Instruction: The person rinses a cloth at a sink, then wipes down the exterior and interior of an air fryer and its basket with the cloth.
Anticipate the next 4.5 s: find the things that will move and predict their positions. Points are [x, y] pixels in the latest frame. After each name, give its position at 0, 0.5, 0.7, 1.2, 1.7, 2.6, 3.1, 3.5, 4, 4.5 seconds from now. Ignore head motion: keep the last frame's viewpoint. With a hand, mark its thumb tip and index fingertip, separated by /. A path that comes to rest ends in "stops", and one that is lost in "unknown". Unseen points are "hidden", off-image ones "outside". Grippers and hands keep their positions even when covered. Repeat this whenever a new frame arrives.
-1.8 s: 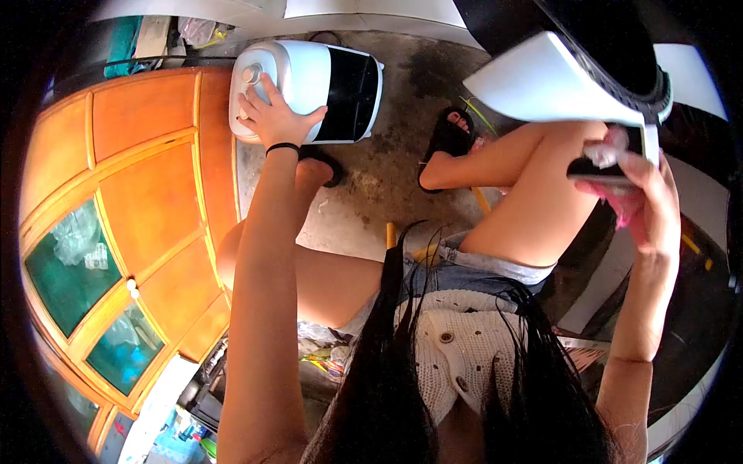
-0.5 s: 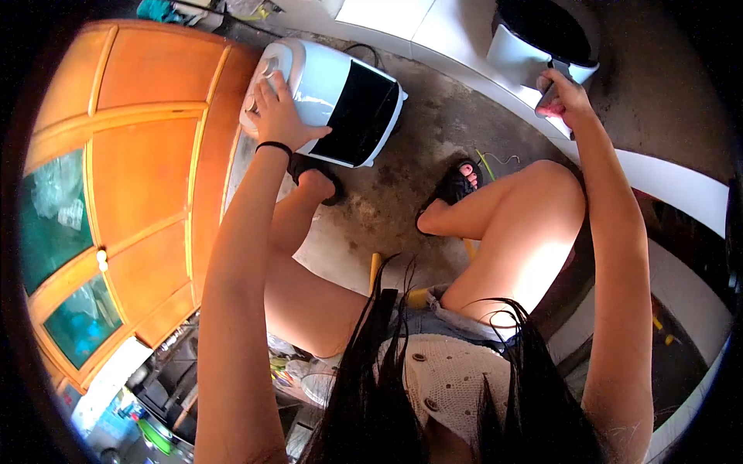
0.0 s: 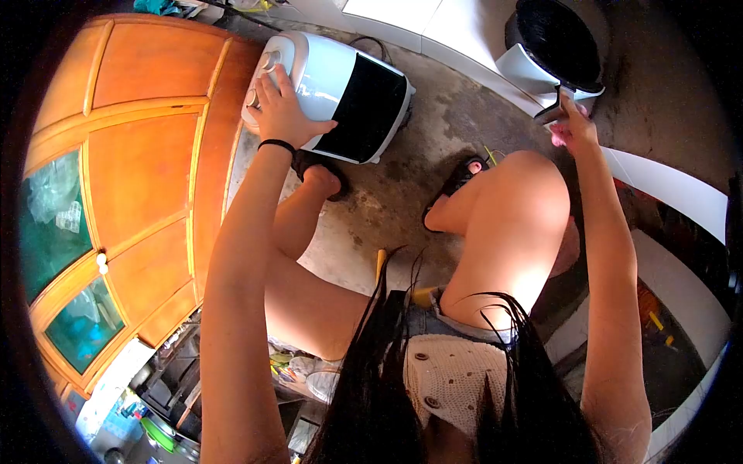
white air fryer body: [330, 97] [320, 94] [326, 96] [319, 95] [310, 102] [332, 277] outside outside [356, 459] [330, 461]
pink and white cloth: [561, 136] [458, 140] [416, 145] [397, 143] [378, 144] [484, 320] hidden outside [600, 430] [372, 419]
left hand: [329, 124]/[279, 65] [330, 123]/[282, 66] [335, 125]/[290, 67] [328, 117]/[288, 65] [286, 98]/[244, 74] [303, 306]/[198, 283] outside [367, 440]/[245, 448] outside outside
right hand: [561, 92]/[561, 104] [413, 110]/[429, 125] [388, 121]/[404, 131] [380, 125]/[384, 123] [360, 121]/[371, 110] [457, 291]/[466, 250] unknown

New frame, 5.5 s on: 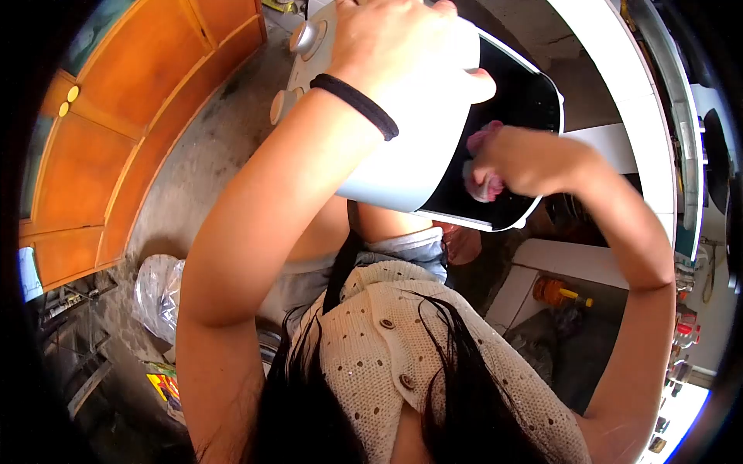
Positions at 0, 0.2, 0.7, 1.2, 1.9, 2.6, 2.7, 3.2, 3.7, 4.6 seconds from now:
white air fryer body: [430, 122] [422, 129] [419, 137] [434, 118] [452, 112] [464, 104] [466, 107] [457, 111] [471, 110] [445, 92]
pink and white cloth: [482, 168] [479, 176] [474, 194] [580, 165] [472, 100] [561, 53] [530, 58] [515, 55] [464, 138] [429, 151]
left hand: [467, 68]/[432, 17] [484, 86]/[448, 31] [479, 83]/[438, 36] [475, 82]/[456, 11] [480, 70]/[467, 9] [483, 69]/[469, 8] [485, 72]/[471, 10] [478, 60]/[462, 3] [475, 23]/[456, 4] outside
right hand: [497, 182]/[490, 187] [449, 108]/[443, 113] [471, 186]/[478, 200] [600, 166]/[581, 139] [448, 134]/[435, 122] [570, 70]/[572, 66] [530, 74]/[536, 57] [518, 64]/[518, 63] [462, 157]/[468, 129] [452, 171]/[450, 171]

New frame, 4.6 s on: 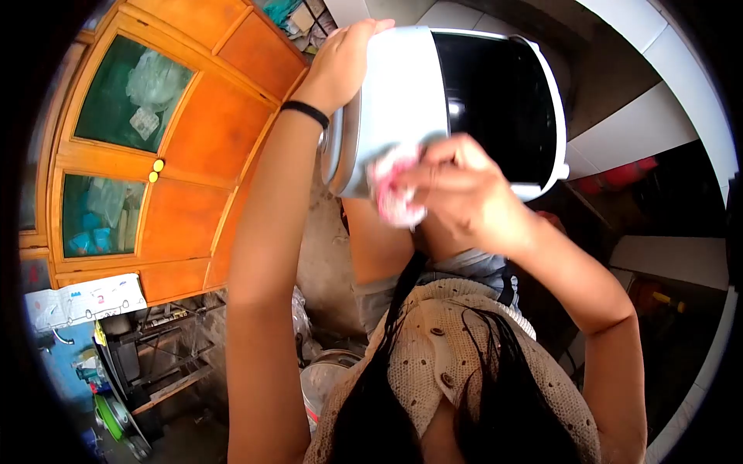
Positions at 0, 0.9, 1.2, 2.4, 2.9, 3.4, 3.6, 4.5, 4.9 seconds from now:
white air fryer body: [439, 114] [445, 113] [452, 118] [455, 128] [455, 132] [459, 129] [468, 133] [463, 149] [471, 159]
pink and white cloth: [397, 186] [473, 210] [398, 209] [540, 182] [609, 188] [543, 135] [615, 227] [595, 212] [573, 241]
left hand: [364, 26]/[386, 25] [371, 40]/[385, 33] [396, 45]/[405, 30] [412, 82]/[405, 41] [404, 99]/[395, 49] [406, 105]/[404, 50] [402, 114]/[398, 53] [361, 159]/[354, 144] [358, 149]/[370, 142]
right hand: [427, 196]/[419, 198] [480, 235]/[475, 224] [421, 236]/[412, 224] [551, 197]/[552, 171] [624, 205]/[617, 191] [537, 187]/[539, 182] [618, 207]/[620, 204] [574, 179]/[563, 139] [565, 211]/[556, 192]

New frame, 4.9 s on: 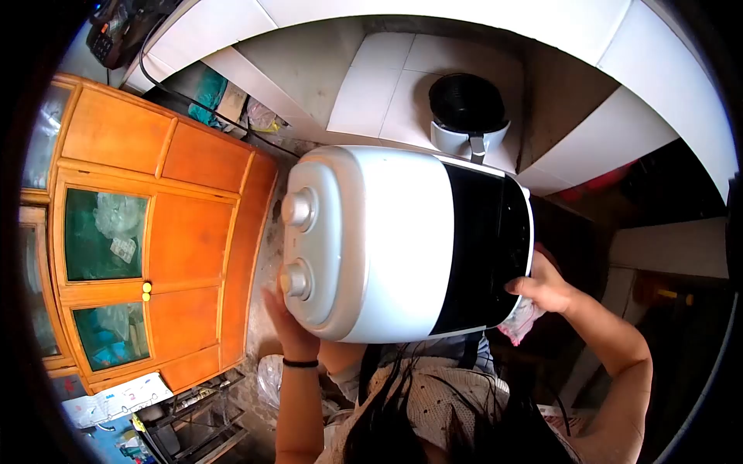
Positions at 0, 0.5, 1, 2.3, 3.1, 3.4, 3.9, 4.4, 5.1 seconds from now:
white air fryer body: [404, 244] [367, 162] [364, 111] [371, 83] [365, 91] stops
black air fryer basket with white front: [468, 114] [468, 114] [468, 114] [468, 114] [468, 114] [461, 119] [438, 174] [374, 200] [160, 330]
pink and white cloth: [521, 318] [469, 252] [408, 190] [406, 170] [286, 195] [253, 211] [214, 246] [248, 387] [248, 357]
left hand: [279, 286]/[292, 269] [253, 184]/[278, 166] [273, 104]/[274, 101] [329, 83]/[317, 90] [274, 189]/[282, 180] [239, 210]/[244, 201] [189, 251]/[195, 234] [241, 394]/[240, 383] [258, 360]/[246, 364]
right hand: [508, 289]/[500, 263] [462, 208]/[456, 194] [404, 163]/[410, 159] [411, 155]/[414, 152] [470, 147]/[490, 151] [471, 136]/[476, 145] [458, 195]/[460, 196] [424, 252]/[428, 238] [178, 342]/[177, 339]

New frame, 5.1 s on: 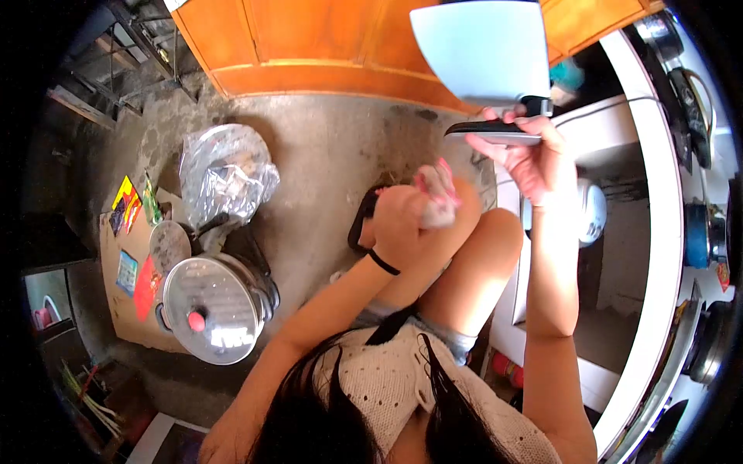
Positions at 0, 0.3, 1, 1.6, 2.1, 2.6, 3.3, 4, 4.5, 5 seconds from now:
black air fryer basket with white front: [485, 49] [451, 19] [340, 75] [331, 92] [333, 106] [331, 116] [355, 116] [350, 108] [363, 112] [360, 113]
pink and white cloth: [437, 195] [317, 169] [321, 133] [241, 151] [284, 169] [286, 190] [268, 165] [276, 175] [291, 167] [290, 166]
left hand: [430, 207]/[426, 194] [324, 177]/[312, 169] [356, 136]/[312, 105] [189, 148]/[247, 115] [300, 165]/[292, 155] [275, 178]/[279, 158] [265, 128]/[268, 140] [294, 180]/[288, 172] [314, 163]/[296, 155] [311, 158]/[297, 145]
right hand: [525, 123]/[520, 115] [488, 92]/[485, 86] [395, 155]/[393, 152] [393, 158]/[388, 155] [391, 166]/[387, 162] [394, 162]/[387, 163] [398, 168]/[390, 166] [390, 170]/[387, 167] [398, 161]/[390, 165] [397, 164]/[388, 168]

